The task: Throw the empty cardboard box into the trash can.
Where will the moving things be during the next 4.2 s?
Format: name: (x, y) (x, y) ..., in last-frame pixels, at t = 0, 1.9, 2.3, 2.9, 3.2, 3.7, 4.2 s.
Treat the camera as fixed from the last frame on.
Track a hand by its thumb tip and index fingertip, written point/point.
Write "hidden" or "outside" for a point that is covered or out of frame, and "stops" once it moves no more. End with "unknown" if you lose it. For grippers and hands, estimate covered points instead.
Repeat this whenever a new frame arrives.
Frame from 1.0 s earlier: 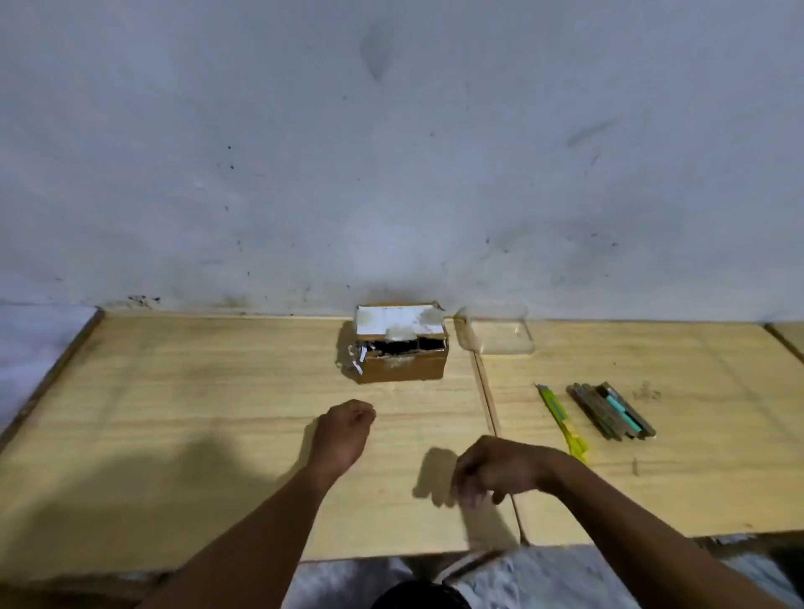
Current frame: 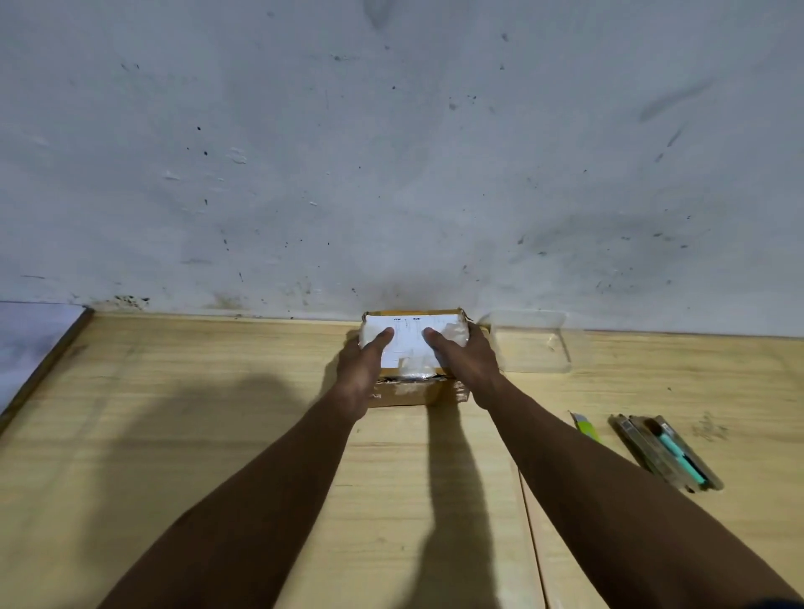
brown cardboard box with white label: (413, 357) outside outside hidden hidden hidden hidden
bundle of dark and teal pens: (666, 452) (666, 452) (666, 452) (659, 446) (659, 431) (523, 327) (527, 341)
right hand: (422, 327)/(449, 323) outside outside (620, 430)/(645, 419) (637, 422)/(645, 413) (515, 330)/(514, 312) (516, 355)/(507, 315)

